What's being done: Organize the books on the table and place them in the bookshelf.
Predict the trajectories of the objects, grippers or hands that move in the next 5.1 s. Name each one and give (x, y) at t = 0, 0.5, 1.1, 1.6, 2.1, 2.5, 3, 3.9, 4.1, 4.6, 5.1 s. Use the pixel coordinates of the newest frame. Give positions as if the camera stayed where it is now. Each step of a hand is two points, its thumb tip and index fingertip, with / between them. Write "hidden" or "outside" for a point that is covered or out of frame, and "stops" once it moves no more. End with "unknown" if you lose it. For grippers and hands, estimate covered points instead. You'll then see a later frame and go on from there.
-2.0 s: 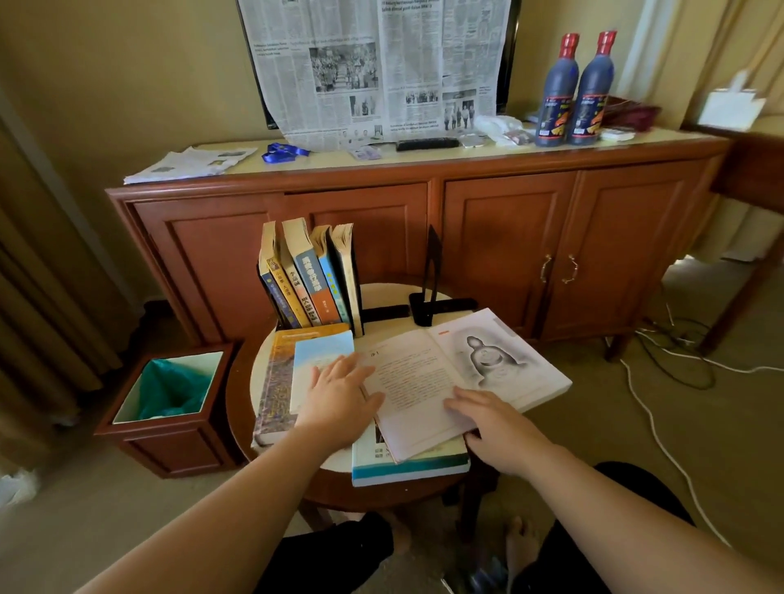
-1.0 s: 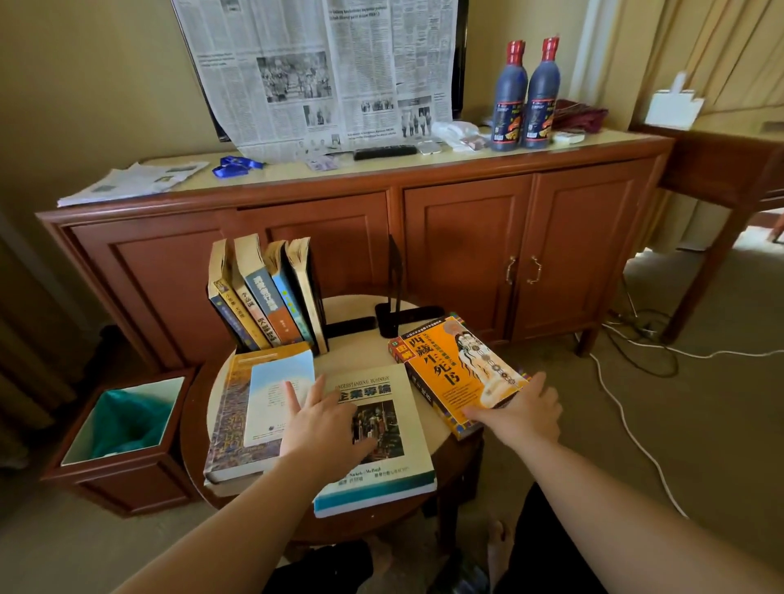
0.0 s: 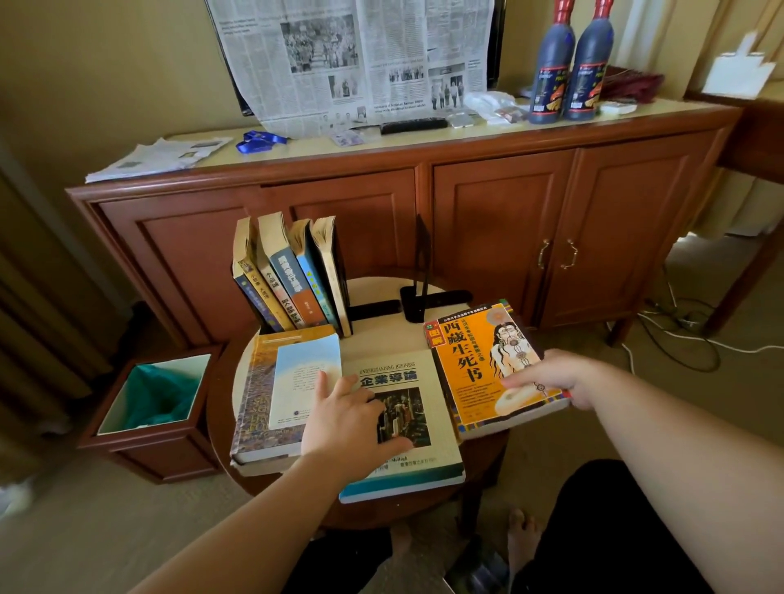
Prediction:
orange Chinese paperback: (492, 365) (491, 304) (322, 324) (173, 357) (167, 348) (190, 292) (225, 234) (288, 253) (287, 256) (275, 266) (266, 265)
row of upright paperbacks: (292, 277) (292, 277) (292, 277) (282, 264) (289, 268) (313, 263) (317, 261) (335, 260) (335, 262) (332, 264) (320, 263)
left hand: (416, 437)/(382, 405) (442, 398)/(398, 354) (316, 347)/(297, 303) (165, 372)/(134, 342) (163, 363)/(130, 336) (198, 298)/(162, 273) (240, 252)/(203, 226) (297, 262)/(290, 253) (297, 267)/(285, 260) (295, 289)/(281, 224) (271, 275)/(262, 230)
right hand: (501, 392)/(523, 378) (502, 348)/(522, 302) (343, 363)/(362, 314) (259, 304)/(253, 254) (268, 294)/(242, 265) (302, 299)/(279, 260) (305, 299)/(287, 258) (316, 294)/(294, 251) (315, 296)/(297, 257) (313, 301)/(301, 264) (304, 300)/(282, 258)

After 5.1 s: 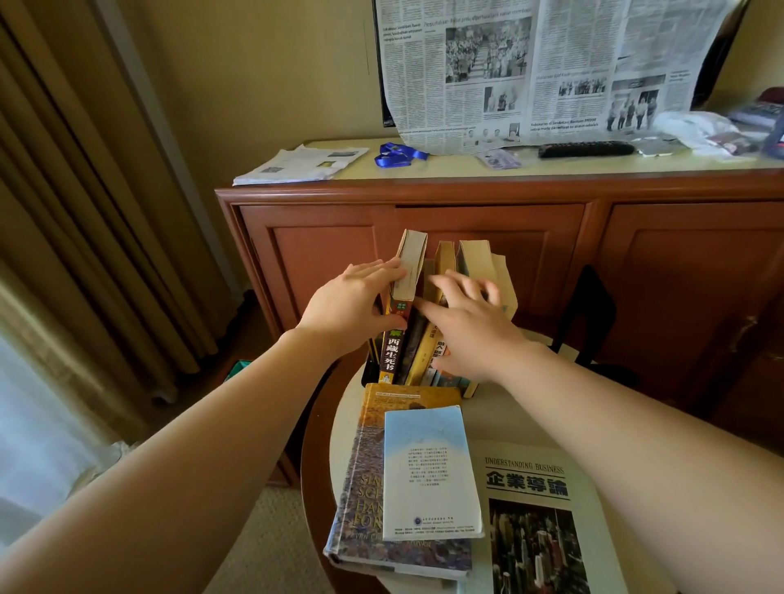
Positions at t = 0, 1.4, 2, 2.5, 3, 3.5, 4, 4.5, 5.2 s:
orange Chinese paperback: (399, 309) (379, 284) (368, 298) stops
small light-blue and white booklet: (430, 472) (430, 472) (432, 470) (582, 470) (627, 474) (525, 436) (500, 420) (519, 361) (491, 312)
row of upright paperbacks: (458, 312) (433, 310) stops
left hand: (402, 320)/(401, 264) (404, 336)/(398, 262) (411, 446)/(398, 415) (431, 480)/(403, 423) (436, 484)/(384, 421) (487, 422)/(482, 411) (490, 431)/(497, 433) (473, 307)/(494, 276) (433, 315)/(464, 273)
right hand: (434, 356)/(417, 299) (412, 335)/(440, 265) (442, 465)/(475, 479) (609, 468)/(609, 486) (644, 502)/(656, 492) (553, 466)/(558, 434) (487, 497)/(494, 426) (533, 401)/(543, 415) (492, 346)/(502, 319)

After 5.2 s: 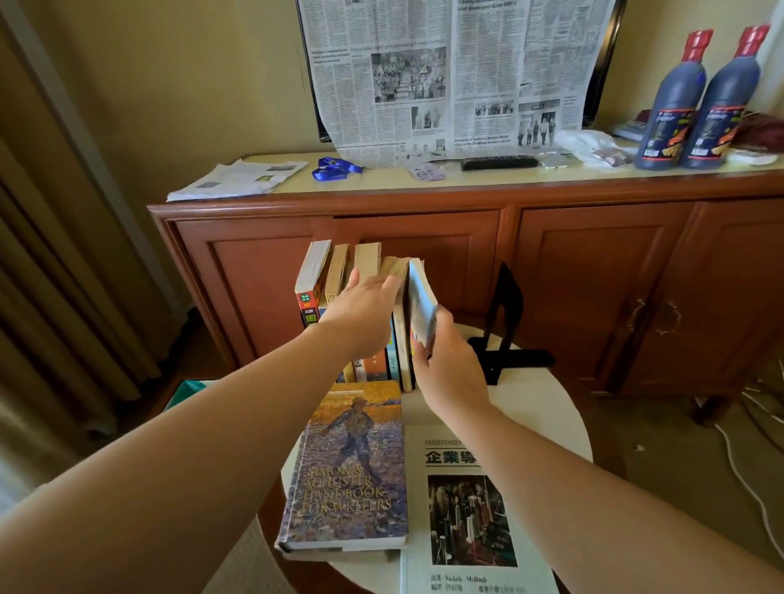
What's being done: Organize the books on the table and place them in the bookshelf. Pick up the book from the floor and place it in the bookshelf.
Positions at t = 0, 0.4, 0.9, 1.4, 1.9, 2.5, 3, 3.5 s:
small light-blue and white booklet: (421, 309) (412, 319) (412, 340) (413, 340) (409, 347) stops
left hand: (369, 315)/(395, 275) (376, 316)/(397, 276) (377, 323)/(398, 283) (392, 340)/(402, 290) (448, 487)/(434, 431) (443, 446)/(424, 403) (483, 552)/(467, 511) outside
right hand: (421, 338)/(429, 314) (409, 345)/(420, 291) (412, 356)/(412, 321) (411, 359)/(411, 321) (477, 507)/(485, 462) (455, 457)/(470, 429) outside/(538, 545) outside

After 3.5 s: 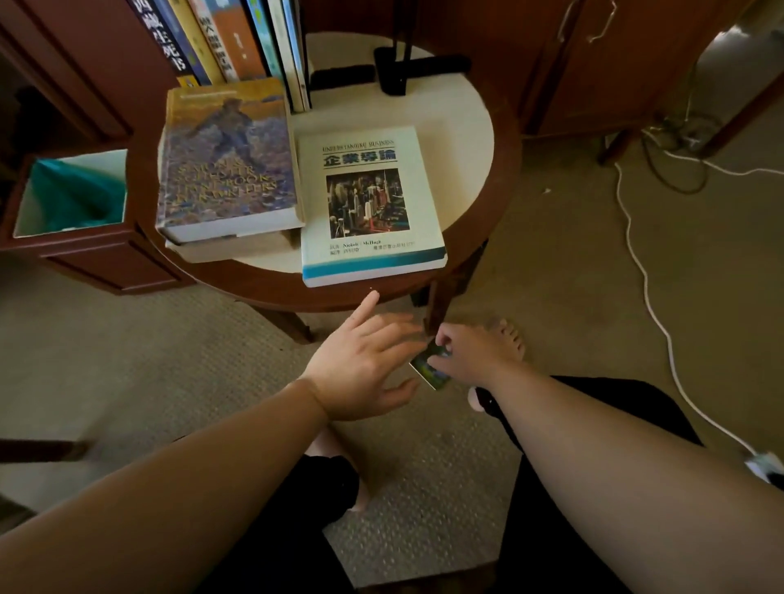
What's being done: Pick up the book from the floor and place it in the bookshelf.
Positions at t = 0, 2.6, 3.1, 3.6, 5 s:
small dark green picture-cover book: (431, 365) (431, 366) (415, 370) (422, 305) outside
left hand: (413, 379)/(422, 341) (411, 316)/(402, 269) (394, 324)/(404, 265) (400, 302)/(401, 288) outside
right hand: (431, 358)/(440, 352) (432, 369)/(442, 354) (421, 379)/(417, 357) (427, 321)/(428, 294) outside

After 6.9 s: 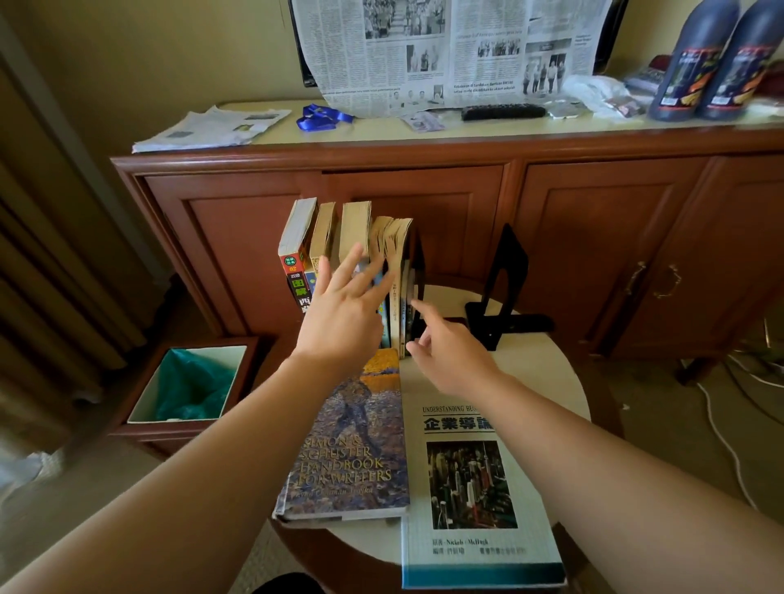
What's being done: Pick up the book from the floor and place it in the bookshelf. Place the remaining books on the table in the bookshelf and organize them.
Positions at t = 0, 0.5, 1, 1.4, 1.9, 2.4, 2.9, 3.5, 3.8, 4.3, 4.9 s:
Simon & Schuster hardcover handbook: (352, 441) (347, 432) (471, 410) (555, 411) (556, 405) (563, 400) (579, 401) stops
white and teal business textbook: (472, 485) (472, 485) (472, 485) (472, 485) (472, 485) (472, 485) (477, 489) (497, 521) (494, 523) (470, 403) (452, 378)
left hand: (374, 312)/(389, 269) (336, 391)/(304, 402) (371, 422)/(375, 398) (377, 446)/(378, 419) (458, 470)/(402, 457) (442, 474)/(402, 453) (451, 452)/(405, 442) (446, 443)/(447, 439) (429, 425)/(428, 421) (462, 386)/(445, 351) (414, 421)/(394, 362)
right hand: (411, 337)/(416, 296) (366, 423)/(388, 408) (500, 392)/(508, 372) (599, 404)/(597, 393) (509, 436)/(569, 392) (532, 432)/(576, 381) (475, 461)/(514, 428) (467, 463)/(489, 413) (446, 457)/(466, 406) (436, 421)/(451, 326) (447, 404)/(457, 391)

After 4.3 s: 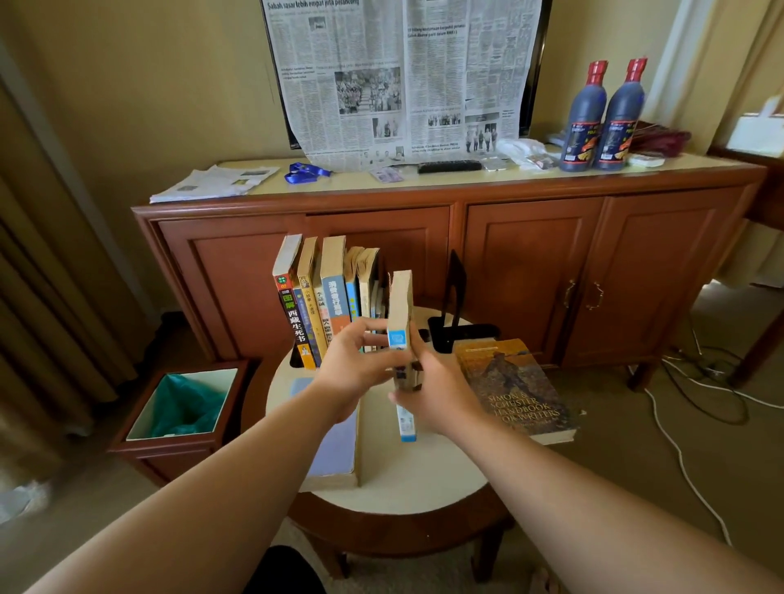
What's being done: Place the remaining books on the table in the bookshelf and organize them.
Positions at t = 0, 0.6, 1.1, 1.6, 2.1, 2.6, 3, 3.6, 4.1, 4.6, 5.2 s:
white and teal business textbook: (402, 349) (395, 344) (407, 304) (375, 288) (366, 289) (370, 287) (366, 288) (394, 279) (394, 279) (394, 279) (442, 287)
thick lavender-blue book: (331, 441) (331, 441) (331, 441) (331, 441) (331, 441) (331, 441) (299, 398) (367, 385) (412, 328) (452, 314) (469, 284)
left hand: (408, 357)/(396, 334) (381, 401)/(365, 358) (379, 419)/(365, 374) (378, 419)/(362, 370) (379, 424)/(364, 371) (364, 412)/(356, 374) (337, 408)/(283, 397) (379, 381)/(357, 399) (423, 347)/(412, 339) (437, 324)/(431, 329) (423, 293)/(464, 271)
right hand: (393, 389)/(401, 317) (404, 382)/(413, 375) (421, 336)/(427, 336) (386, 321)/(396, 318) (377, 336)/(382, 310) (382, 338)/(387, 310) (389, 333)/(394, 279) (390, 389)/(412, 397) (389, 390)/(424, 326) (412, 376)/(437, 342) (430, 369)/(450, 365)

